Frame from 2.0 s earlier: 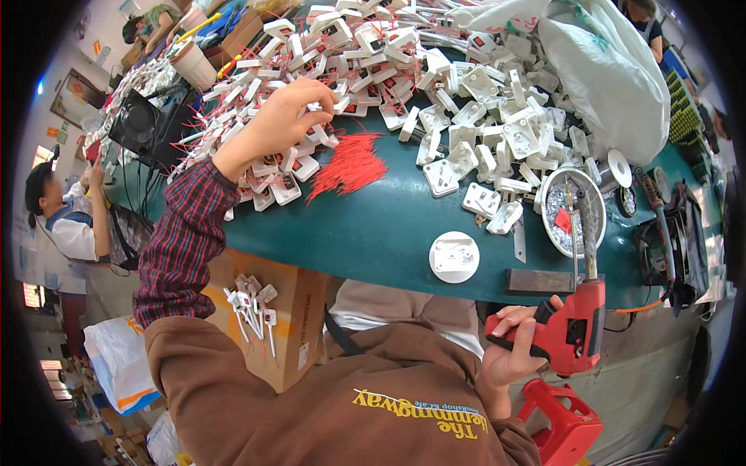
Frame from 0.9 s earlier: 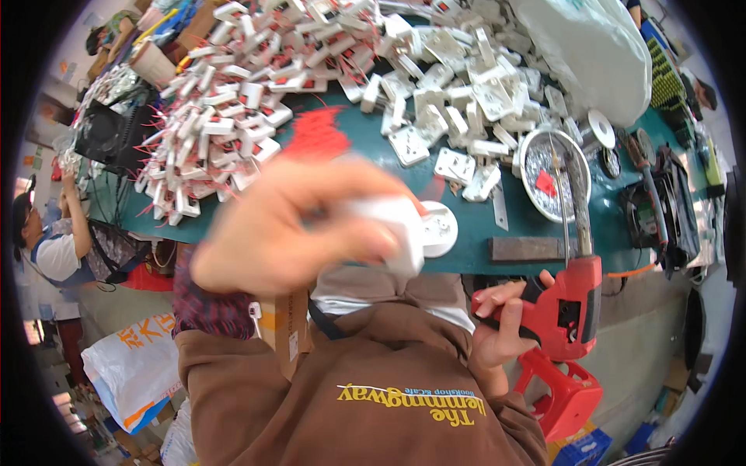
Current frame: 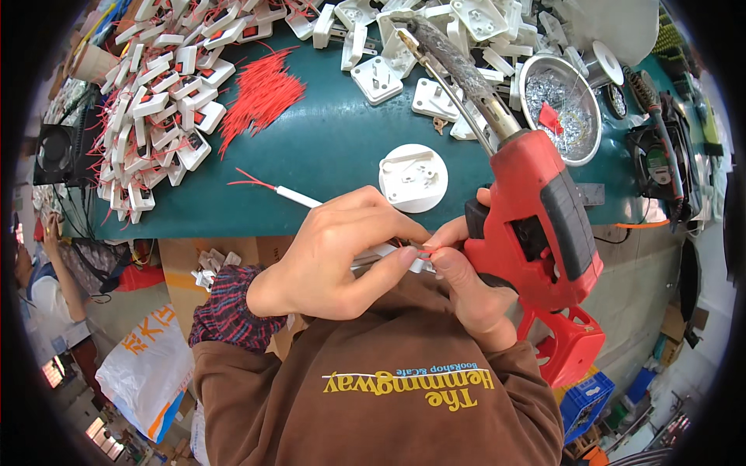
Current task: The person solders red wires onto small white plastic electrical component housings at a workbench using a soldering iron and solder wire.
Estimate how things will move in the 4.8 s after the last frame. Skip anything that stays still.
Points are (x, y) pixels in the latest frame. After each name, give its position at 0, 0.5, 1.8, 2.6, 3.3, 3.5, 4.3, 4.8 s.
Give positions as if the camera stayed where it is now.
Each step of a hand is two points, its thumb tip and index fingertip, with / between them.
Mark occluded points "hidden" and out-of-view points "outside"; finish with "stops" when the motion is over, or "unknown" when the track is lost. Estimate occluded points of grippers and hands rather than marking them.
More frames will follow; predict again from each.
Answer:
red soldering gun: (533, 210) (539, 245) (649, 236) (654, 190) (653, 206) (651, 209) (655, 202) (650, 187)
white switch housing with stem and red wires: (394, 256) (382, 274) (390, 217) (396, 219) stops
square white plug base: (411, 177) (411, 177) (423, 182) (428, 178) stops
left hand: (403, 255)/(413, 239) (400, 286)/(409, 258) (403, 199)/(397, 196) (410, 198)/(405, 193) (409, 195)/(401, 191) (410, 197)/(402, 194) (413, 195)/(407, 192) (414, 196)/(409, 191)
right hand: (427, 256)/(472, 185) (413, 284)/(465, 205) (660, 297)/(615, 236) (689, 247)/(624, 212) (669, 242)/(634, 214) (648, 305)/(652, 226) (686, 251)/(626, 203) (682, 263)/(614, 212)

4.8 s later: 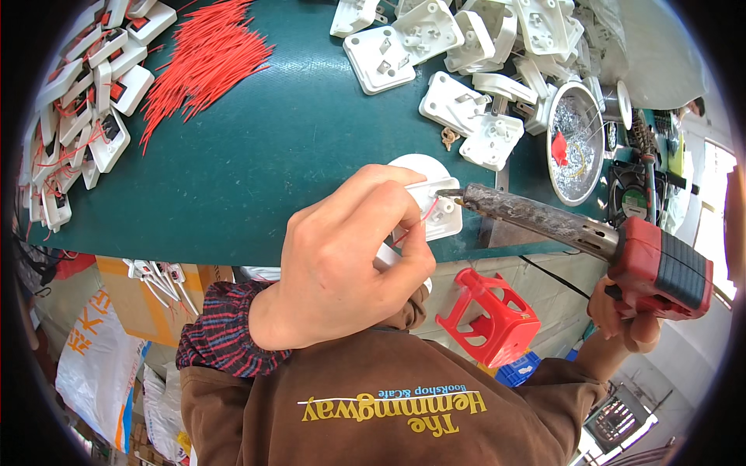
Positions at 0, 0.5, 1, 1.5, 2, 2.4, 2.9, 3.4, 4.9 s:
red soldering gun: (647, 262) (640, 263) (651, 268) (639, 266) (647, 269) (611, 294) (517, 268) (504, 249) (584, 356)
white switch housing with stem and red wires: (387, 256) (388, 256) (390, 256) (388, 255) (388, 255) (381, 252) (370, 247) (371, 274) hidden
square white plug base: (435, 210) (435, 210) (436, 210) (436, 209) (434, 210) (429, 209) (426, 200) (409, 207) (441, 209)
round white holder disc: (418, 178) (418, 178) (418, 178) (418, 178) (418, 178) (418, 178) (420, 191) (407, 190) (433, 194)
left hand: (406, 225)/(405, 223) (405, 224)/(405, 223) (403, 225)/(404, 225) (403, 226)/(403, 225) (403, 225)/(402, 224) (403, 226)/(402, 224) (404, 219)/(403, 202) (362, 242)/(376, 226) (419, 210)/(418, 209)
right hand: (655, 338)/(605, 268) (650, 335)/(612, 270) (655, 336)/(612, 265) (646, 330)/(608, 273) (647, 341)/(607, 269) (569, 281)/(561, 252) (431, 260)/(447, 243) (404, 262)/(479, 216) (525, 377)/(535, 288)

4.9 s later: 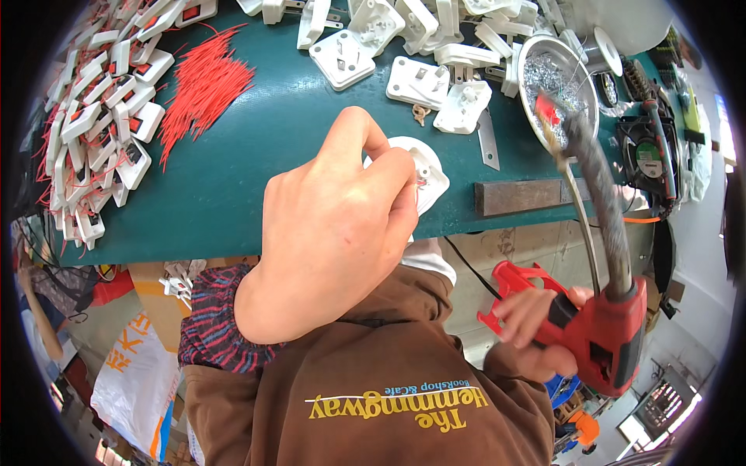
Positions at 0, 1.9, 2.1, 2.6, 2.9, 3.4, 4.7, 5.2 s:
red soldering gun: (606, 326) (624, 292) (630, 303) (629, 303) (629, 301) (625, 300) (657, 313) (463, 98)
square white plug base: (422, 182) (431, 182) (438, 185) (436, 184) (436, 184) (436, 184) (432, 181) (431, 188)
right hand: (541, 354)/(545, 256) (620, 369)/(581, 308) (620, 377)/(588, 313) (618, 376)/(584, 319) (618, 375)/(583, 319) (609, 373)/(583, 315) (595, 325)/(615, 258) (456, 128)/(508, 55)

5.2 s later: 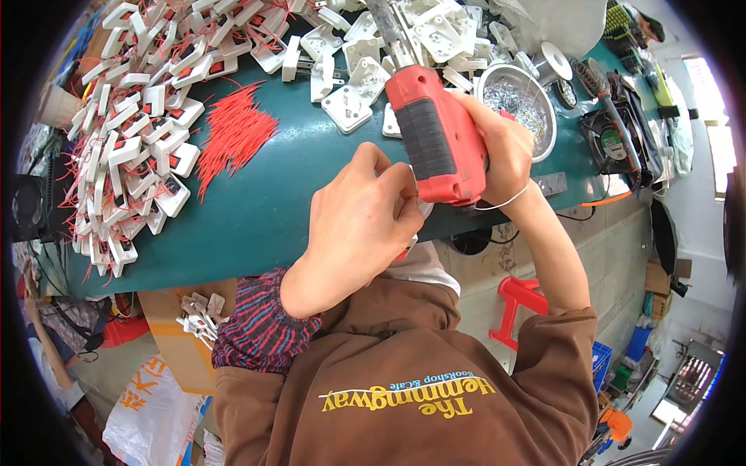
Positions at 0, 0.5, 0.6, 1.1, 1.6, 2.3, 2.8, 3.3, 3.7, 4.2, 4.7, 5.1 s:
red soldering gun: (431, 128) (414, 141) (430, 131) (563, 140) (568, 161) (477, 150) (437, 170) (515, 184) (518, 213) (525, 217) (584, 236) (526, 224)
white switch housing with stem and red wires: (407, 246) (400, 243) (400, 243) (401, 242) (398, 243) (314, 300) (181, 360) hidden hidden hidden hidden hidden
square white plug base: (420, 200) (398, 201) (401, 195) (400, 198) (402, 197) (313, 246) (161, 342) hidden hidden hidden hidden hidden
square white plug base: hidden hidden hidden (480, 152) (475, 159) (419, 173) (414, 179) (408, 185) stops
white switch housing with stem and red wires: hidden hidden hidden hidden hidden hidden hidden hidden hidden (67, 158) (362, 284) (419, 246)
left hand: (408, 203)/(403, 195) (413, 204)/(404, 189) (407, 203)/(399, 193) (400, 197)/(396, 185) (388, 192)/(384, 160) (290, 238)/(286, 214) (151, 343)/(145, 337) (151, 321)/(145, 323) (97, 183)/(88, 169) (56, 164)/(61, 157) (267, 262)/(251, 224) (409, 228)/(407, 222)
right hand: (431, 152)/(457, 91) (428, 155)/(437, 102) (434, 152)/(456, 96) (499, 172)/(501, 161) (482, 189)/(494, 171) (429, 195)/(438, 178) (440, 189)/(450, 158) (478, 195)/(489, 178) (480, 210)/(494, 198) (484, 213)/(499, 202) (500, 236)/(534, 189) (447, 242)/(459, 204)

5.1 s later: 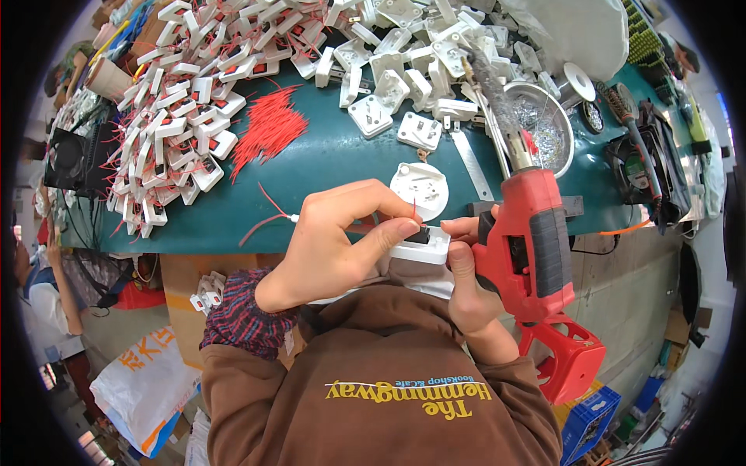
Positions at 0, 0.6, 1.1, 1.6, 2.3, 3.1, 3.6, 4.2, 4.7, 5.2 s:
red soldering gun: (528, 236) (534, 219) (600, 280) (610, 266) (600, 251) (609, 251) (614, 253) (611, 252) (614, 243) (615, 233)
white switch housing with stem and red wires: (417, 245) (402, 245) (416, 235) (424, 240) stops
left hand: (409, 225)/(408, 219) (403, 214)/(400, 206) (407, 199)/(399, 197) (405, 208)/(403, 200) stops
right hand: (447, 246)/(463, 211) (455, 235)/(472, 204) (581, 337)/(551, 275) (611, 314)/(569, 264) (604, 304)/(560, 272) (603, 309)/(570, 278) (603, 311)/(590, 275) (593, 309)/(581, 268) (610, 301)/(576, 258) (590, 290)/(565, 238)

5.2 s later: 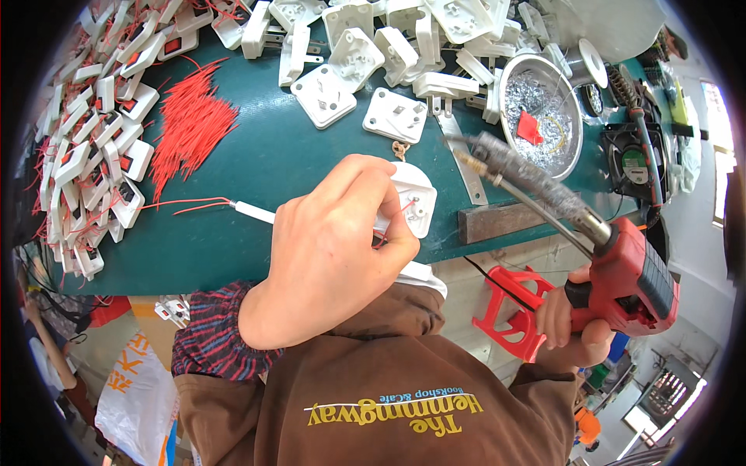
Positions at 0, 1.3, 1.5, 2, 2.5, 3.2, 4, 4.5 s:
red soldering gun: (627, 274) (504, 256) (485, 255) (509, 234) (499, 237) (588, 316) (579, 326) (591, 323)
square white plug base: (410, 209) (394, 199) (400, 200) (395, 205) (392, 204) (398, 207) (404, 205) (409, 205)
white switch housing with stem and red wires: (411, 273) (392, 255) (394, 254) (392, 268) (393, 268) (395, 270) (409, 273) (411, 273)
round white holder disc: (403, 189) (391, 192) (395, 193) (390, 201) stops
right hand: (595, 338)/(569, 260) (406, 256)/(413, 228) (402, 259)/(422, 227) (410, 240)/(416, 209) (399, 250)/(409, 224) (493, 306)/(481, 290) (562, 383)/(539, 315) (563, 390)/(539, 334)

